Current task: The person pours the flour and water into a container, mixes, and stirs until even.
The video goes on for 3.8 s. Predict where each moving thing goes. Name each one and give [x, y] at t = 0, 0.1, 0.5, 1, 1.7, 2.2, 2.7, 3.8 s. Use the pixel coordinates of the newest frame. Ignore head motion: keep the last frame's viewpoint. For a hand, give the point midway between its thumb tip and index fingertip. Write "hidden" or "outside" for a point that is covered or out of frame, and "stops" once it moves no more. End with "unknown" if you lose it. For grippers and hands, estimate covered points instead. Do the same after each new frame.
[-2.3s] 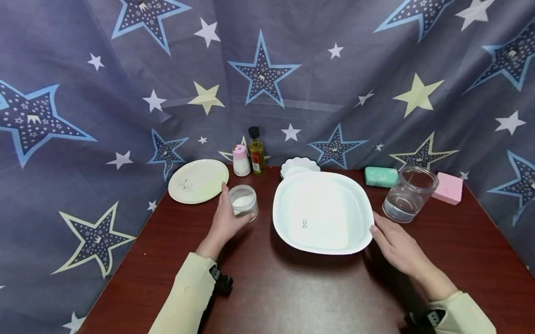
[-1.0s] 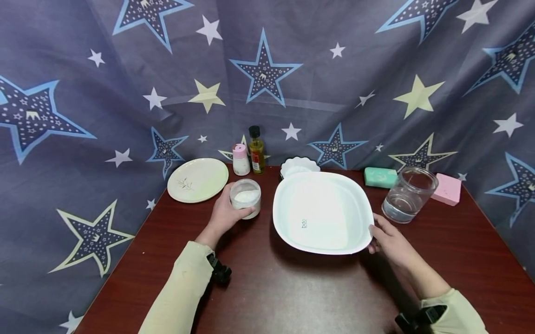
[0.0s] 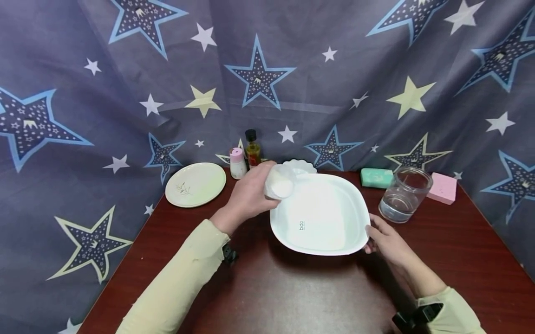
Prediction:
small clear flour jar: [278, 183] [282, 183] [294, 188] [299, 194] [302, 196] [303, 199] stops
left hand: [273, 183] [277, 183] [288, 188] [294, 190] [299, 185] [300, 187] [302, 189] [303, 191]

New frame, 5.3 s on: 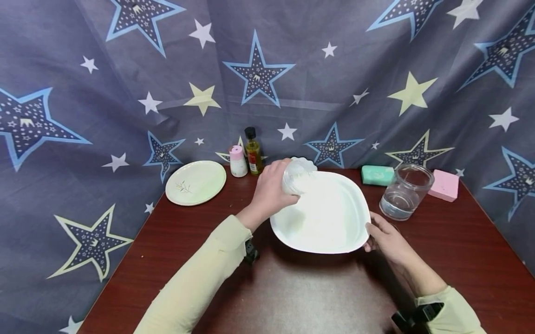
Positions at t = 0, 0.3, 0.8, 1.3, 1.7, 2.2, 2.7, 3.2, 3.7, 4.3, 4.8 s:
small clear flour jar: [297, 178] [283, 174] [259, 172] [243, 185] [241, 193] stops
left hand: [290, 179] [278, 170] [255, 166] [238, 178] [237, 188] [234, 191] [233, 186] [267, 204] [277, 209] stops
right hand: [356, 218] [356, 218] [356, 218] [356, 219] [356, 219] [355, 218] [356, 218] [357, 218] [359, 219] [400, 210] [409, 190]

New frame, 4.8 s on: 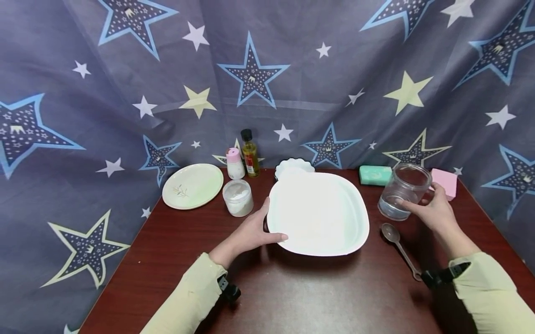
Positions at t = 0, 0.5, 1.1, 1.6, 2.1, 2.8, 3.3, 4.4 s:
large clear water cup: [405, 191] [405, 192] [407, 191] [398, 181] [370, 182] [354, 189] [348, 190] [345, 191]
right hand: [407, 190] [402, 185] [401, 183] [388, 179] [367, 185] [356, 189] [352, 190] [349, 190]

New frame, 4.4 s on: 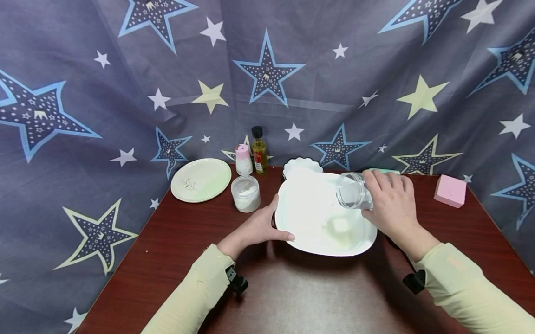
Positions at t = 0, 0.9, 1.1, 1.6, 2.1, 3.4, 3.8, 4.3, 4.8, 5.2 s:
large clear water cup: [357, 191] [357, 191] [357, 191] [357, 192] [358, 192] [360, 188] [368, 181] [395, 176] [409, 187] [410, 192]
right hand: [359, 191] [360, 190] [360, 190] [360, 190] [361, 190] [363, 188] [368, 184] [388, 175] [403, 182] [406, 184]

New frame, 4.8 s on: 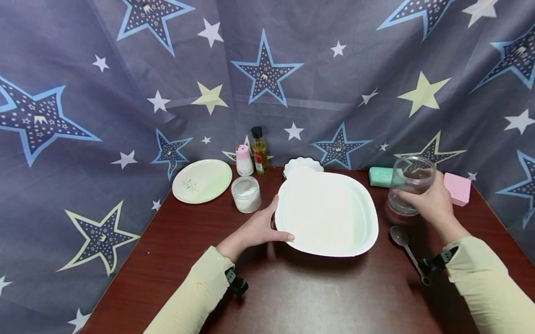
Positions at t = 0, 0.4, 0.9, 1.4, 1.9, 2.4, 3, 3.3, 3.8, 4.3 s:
brown long-handled spoon: [409, 252] [409, 252] [409, 252] [409, 252] [409, 252] [409, 252] [408, 252] [406, 253] [406, 247] [418, 215]
right hand: [405, 181] [407, 183] [410, 185] [419, 191] [418, 210] [415, 247] [413, 276] [413, 278] [416, 269] [425, 238]

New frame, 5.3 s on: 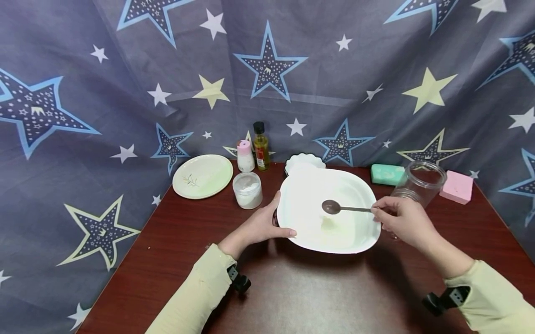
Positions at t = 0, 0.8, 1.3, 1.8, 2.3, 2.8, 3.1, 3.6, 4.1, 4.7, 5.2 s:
brown long-handled spoon: [349, 209] [331, 217] [343, 209] [357, 215] [350, 228] [334, 226] [330, 222] [326, 216] [325, 209] [342, 202] [351, 208]
right hand: [365, 211] [341, 216] [349, 209] [364, 212] [358, 222] [342, 219] [337, 214] [333, 207] [334, 202] [349, 197] [355, 203]

